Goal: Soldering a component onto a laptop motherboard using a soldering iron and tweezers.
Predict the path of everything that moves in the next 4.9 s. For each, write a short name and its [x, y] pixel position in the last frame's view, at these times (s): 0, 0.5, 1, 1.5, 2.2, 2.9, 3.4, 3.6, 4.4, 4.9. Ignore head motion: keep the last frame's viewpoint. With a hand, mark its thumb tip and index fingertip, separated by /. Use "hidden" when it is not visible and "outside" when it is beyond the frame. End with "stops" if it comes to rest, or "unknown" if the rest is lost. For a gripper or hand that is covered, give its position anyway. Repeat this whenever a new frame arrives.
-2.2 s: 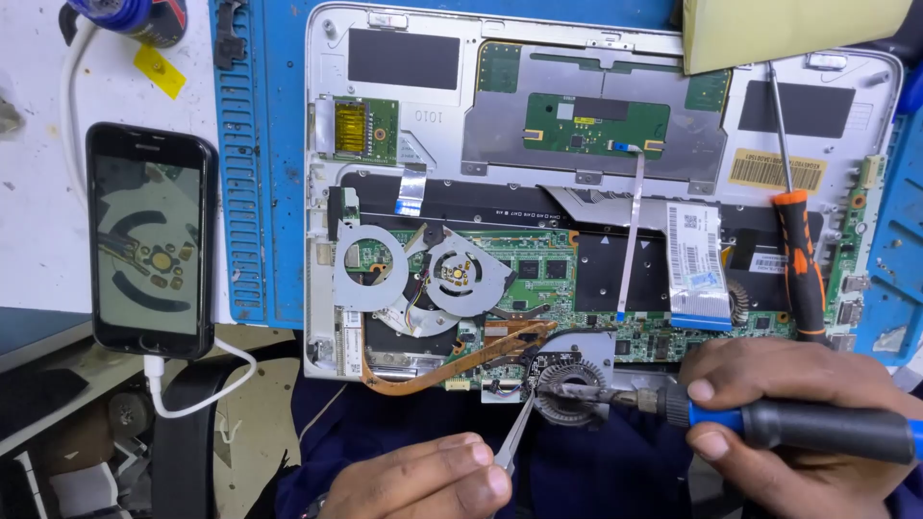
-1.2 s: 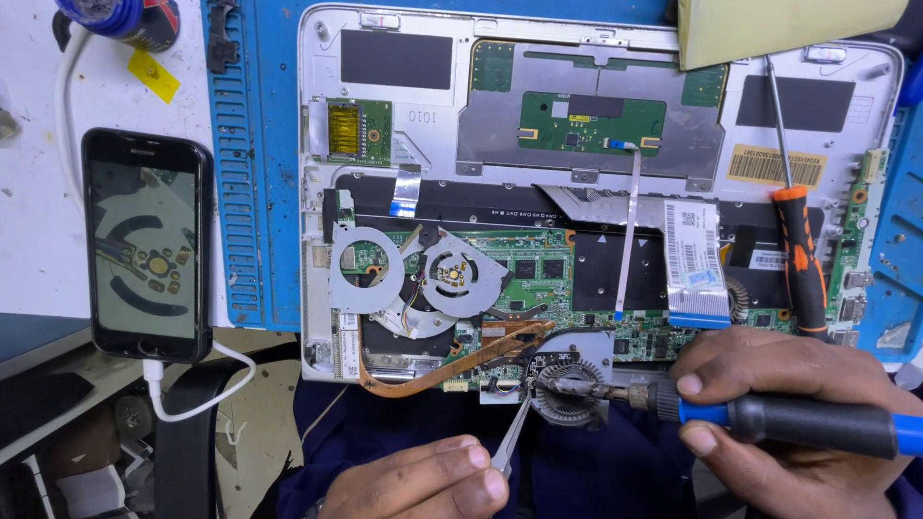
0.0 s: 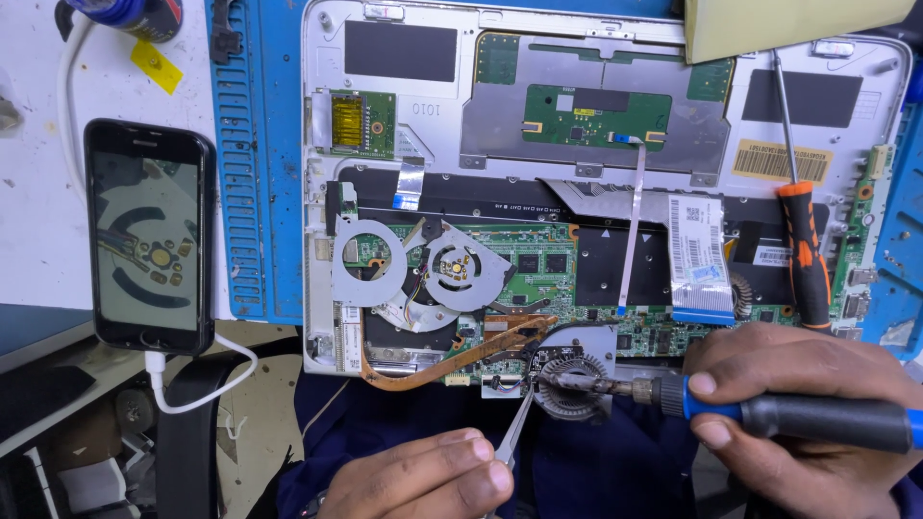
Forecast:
blue and black soldering iron: [725, 408] [725, 408] [725, 407] [726, 406] [727, 405] [733, 403] [734, 399] [736, 399] [783, 383] [792, 396]
metal tweezers: [506, 450] [508, 450] [506, 450] [506, 449] [507, 449] [513, 450] [513, 446] [513, 446] [482, 502] [447, 503]
left hand: outside/[506, 473] outside/[507, 475] outside/[508, 476] outside/[507, 476] outside/[508, 474] outside/[518, 486] [513, 508]/[508, 453] [515, 501]/[508, 454] outside [515, 444]/[497, 431]
right hand: [700, 415]/[700, 374] [697, 411]/[700, 373] [697, 414]/[700, 370] [697, 415]/[701, 371] [701, 411]/[701, 370] [708, 408]/[709, 372] [713, 404]/[713, 367] [712, 408]/[713, 364] [766, 403]/[774, 346] [763, 405]/[790, 367]

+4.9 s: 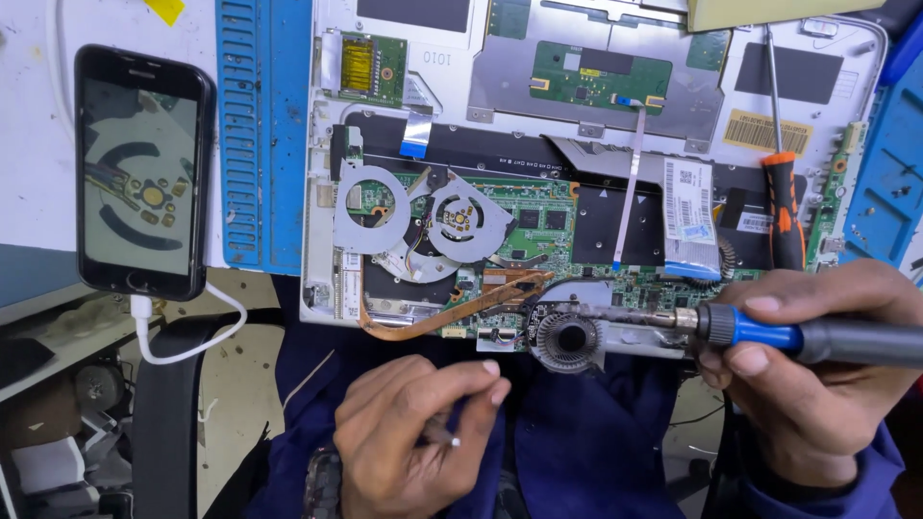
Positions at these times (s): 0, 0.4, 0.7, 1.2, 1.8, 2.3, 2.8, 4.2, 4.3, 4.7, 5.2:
blue and black soldering iron: [764, 334] [728, 333] [709, 323] [700, 321] [758, 343] [755, 390] [707, 418] [677, 424] stops
metal tweezers: [440, 434] [462, 406] [471, 408] [478, 418] [460, 419] [474, 413] [466, 404] [462, 399] stops
left hand: [506, 381]/[490, 367] [507, 357]/[493, 329] [497, 341]/[496, 319] [508, 346]/[510, 326] [514, 355]/[502, 325] [555, 358]/[510, 301] [549, 360]/[487, 306] [543, 355]/[478, 311] stops
right hand: [738, 344]/[764, 308] [704, 361]/[718, 323] [677, 350]/[678, 313] [669, 344]/[674, 313] [741, 357]/[762, 322] [759, 406]/[757, 352] [696, 421]/[702, 377] [665, 422]/[664, 393] [675, 424]/[665, 383] [670, 420]/[667, 393] [660, 423]/[662, 405]

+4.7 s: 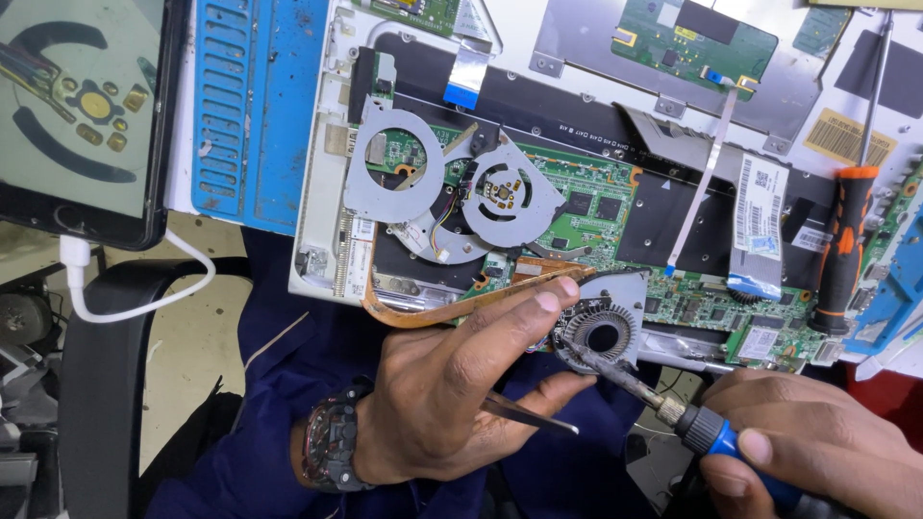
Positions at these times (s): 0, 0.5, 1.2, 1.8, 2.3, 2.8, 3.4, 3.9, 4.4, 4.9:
blue and black soldering iron: [741, 456] [737, 462] [746, 464] [906, 372] outside outside outside outside [911, 332] [911, 335]
metal tweezers: [509, 409] [508, 405] [510, 396] [518, 449] [528, 507] [531, 378] [592, 299] [534, 357] [491, 421] [479, 496]
cooling fan with dark round impeller: [601, 329] [603, 329] [603, 329] [607, 326] [607, 326] [607, 326] [634, 331] [619, 322] stops
left hand: [595, 372]/[547, 310] [594, 368]/[547, 313] [586, 367]/[548, 313] outside outside [655, 494]/[626, 428] [731, 409]/[674, 302] [644, 440]/[640, 350] outside [460, 518]/[482, 461]
right hand: [727, 450]/[733, 423] [712, 451]/[725, 436] [716, 463]/[743, 438] outside/[912, 355] outside outside outside outside outside outside

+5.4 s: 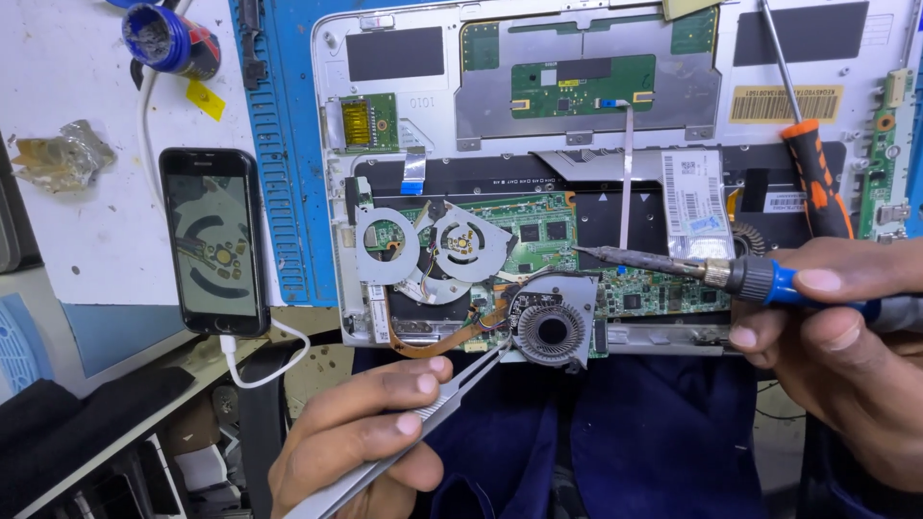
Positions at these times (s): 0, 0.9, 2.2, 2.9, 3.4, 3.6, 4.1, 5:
blue and black soldering iron: [793, 287] [786, 292] [722, 357] [693, 345] [699, 339] [698, 338] [689, 345] [682, 348]
metal tweezers: [418, 425] [426, 427] [454, 417] [473, 398] [432, 411] [432, 410] [451, 403] [461, 402]
left hand: [437, 452]/[409, 420] [471, 430]/[442, 398] [495, 430]/[465, 412] [493, 430]/[473, 433] [460, 431]/[438, 403] [453, 436]/[438, 403] [468, 430]/[449, 402] [486, 426]/[461, 409]
right hand: [840, 324]/[818, 277] [831, 328]/[805, 278] [742, 377]/[718, 328] [705, 367]/[680, 324] [717, 358]/[700, 309] [716, 357]/[697, 310] [705, 366]/[680, 320] [690, 368]/[664, 326]

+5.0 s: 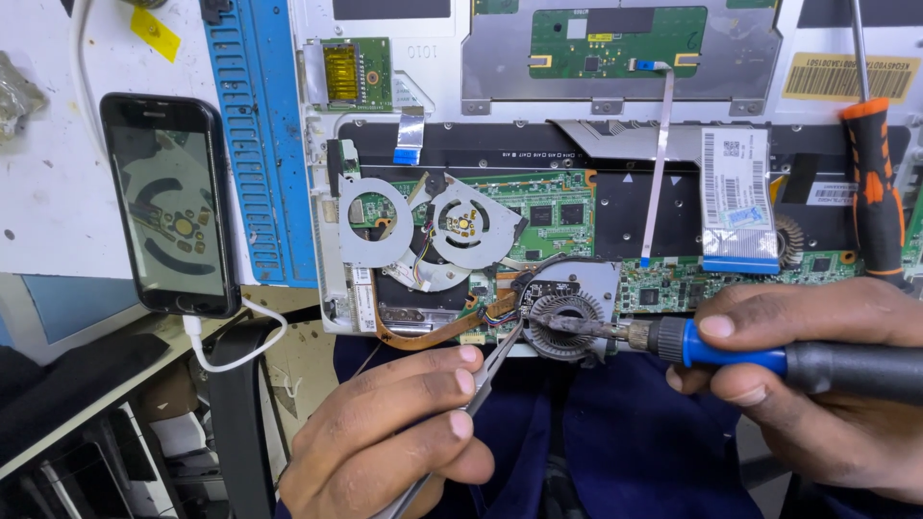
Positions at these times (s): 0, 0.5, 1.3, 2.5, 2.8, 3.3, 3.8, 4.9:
blue and black soldering iron: [721, 349] [767, 337] [741, 362] [736, 367] [734, 365] [734, 366] [736, 367] [734, 350]
left hand: [496, 436]/[467, 419] [507, 439]/[474, 421] [502, 440]/[469, 420] [498, 439]/[468, 426] [494, 442]/[461, 426] [493, 435]/[465, 425] [502, 430]/[470, 423] [512, 433]/[491, 442]
right hand: [730, 373]/[701, 322] [777, 369]/[774, 318] [726, 375]/[732, 359] [713, 388]/[723, 365] [713, 387]/[720, 365] [709, 385]/[718, 365] [719, 387]/[719, 364] [721, 363]/[720, 327]

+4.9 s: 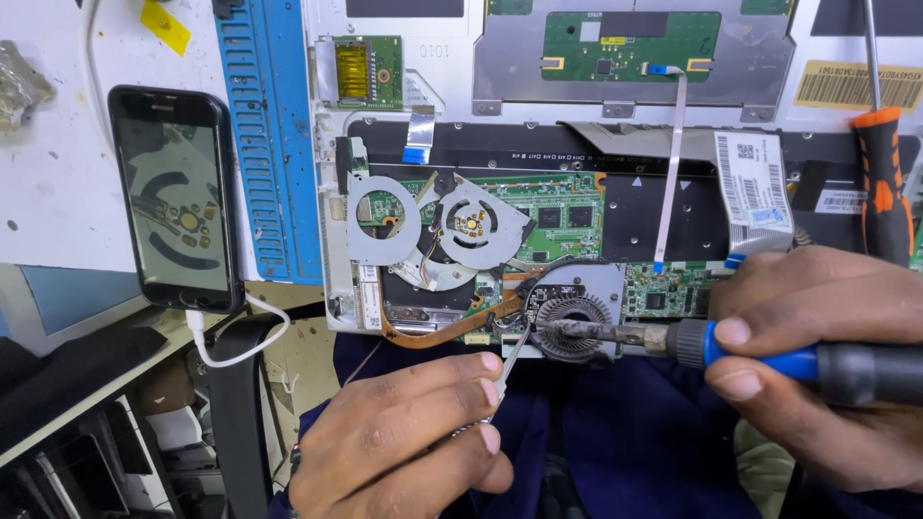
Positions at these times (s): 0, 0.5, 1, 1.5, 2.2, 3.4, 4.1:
blue and black soldering iron: [743, 353] [781, 347] [771, 367] [758, 367] [754, 369] [736, 353] [741, 350]
left hand: [521, 432]/[501, 441] [511, 442]/[489, 440] [517, 445]/[493, 436] [516, 441]/[493, 436] [522, 443]/[498, 437] [525, 419]/[502, 426] [522, 422]/[510, 424]
right hand: [729, 366]/[729, 330] [764, 365]/[789, 324] [753, 383]/[766, 345] [738, 378]/[739, 348] [733, 380]/[733, 353] [718, 365]/[718, 337] [708, 362]/[709, 334]

